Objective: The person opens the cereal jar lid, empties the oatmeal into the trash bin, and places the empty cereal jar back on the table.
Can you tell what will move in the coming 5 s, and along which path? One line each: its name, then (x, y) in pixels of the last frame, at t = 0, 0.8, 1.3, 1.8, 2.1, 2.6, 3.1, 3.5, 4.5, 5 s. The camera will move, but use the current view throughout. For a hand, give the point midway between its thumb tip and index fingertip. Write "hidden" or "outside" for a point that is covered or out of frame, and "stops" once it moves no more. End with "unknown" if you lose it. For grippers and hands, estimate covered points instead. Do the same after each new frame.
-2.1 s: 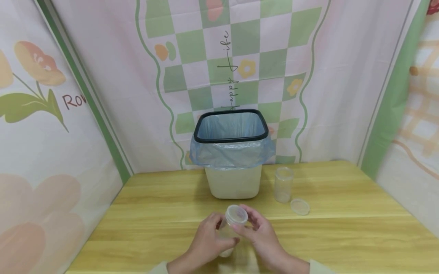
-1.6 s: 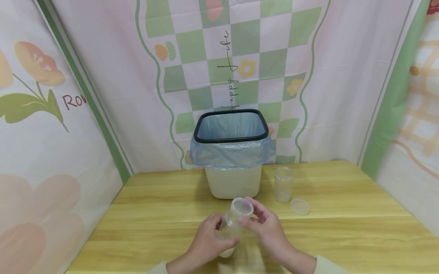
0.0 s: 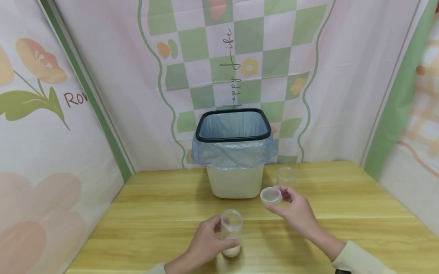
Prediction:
round translucent jar lid: (271, 196) (278, 204) (282, 208) (278, 210) (275, 211) stops
right hand: (278, 196) (287, 204) (293, 211) (292, 216) (289, 215) (285, 213) (280, 213) (281, 216) (278, 212) (275, 214)

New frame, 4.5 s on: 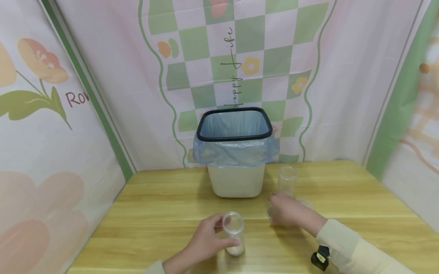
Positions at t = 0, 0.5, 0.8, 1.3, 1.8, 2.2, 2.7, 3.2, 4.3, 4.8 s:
clear plastic cereal jar: (234, 234) (234, 234) (235, 235) (236, 232) (239, 228) (241, 228) (241, 228) (241, 227) (243, 225) (246, 223)
left hand: (245, 230) (244, 227) (245, 228) (244, 224) (243, 221) (243, 222) (243, 220) (242, 220) (233, 207) (223, 177)
right hand: (279, 212) (277, 214) (275, 218) (272, 219) (264, 222) (257, 226) (253, 228) (251, 227) (252, 228) (255, 226)

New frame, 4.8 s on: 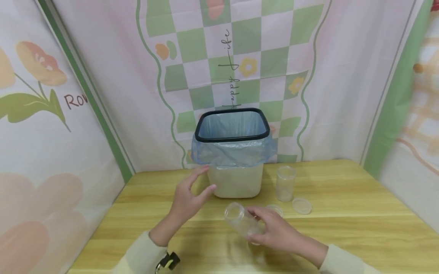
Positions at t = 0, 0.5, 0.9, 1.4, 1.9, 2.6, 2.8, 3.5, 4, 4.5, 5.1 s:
clear plastic cereal jar: (245, 222) (248, 220) (250, 217) (254, 211) (260, 194) (276, 148) (277, 129) (265, 101) (258, 101) (254, 108) (253, 114)
left hand: (222, 177) (223, 149) (225, 137) stops
right hand: (254, 225) (257, 224) (260, 221) (264, 214) (269, 199) (286, 153) (286, 134) (278, 105) (274, 101) (272, 103) (267, 108)

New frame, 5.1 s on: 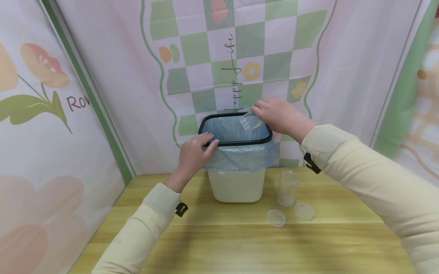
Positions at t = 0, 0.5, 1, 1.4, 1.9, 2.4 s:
clear plastic cereal jar: (255, 118) (254, 122) (256, 120) (253, 117) (250, 114) (245, 113)
right hand: (270, 112) (268, 117) (266, 116) (260, 115) (253, 116) (250, 118)

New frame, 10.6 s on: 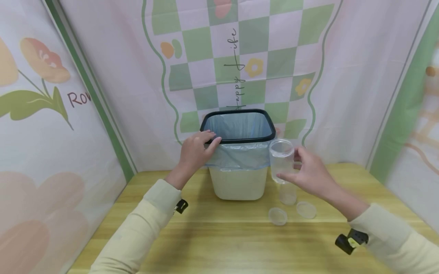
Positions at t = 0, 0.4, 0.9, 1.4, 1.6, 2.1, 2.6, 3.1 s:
clear plastic cereal jar: (282, 161) (271, 181) (260, 201) (254, 211) stops
right hand: (289, 164) (278, 183) (268, 203) (262, 213) stops

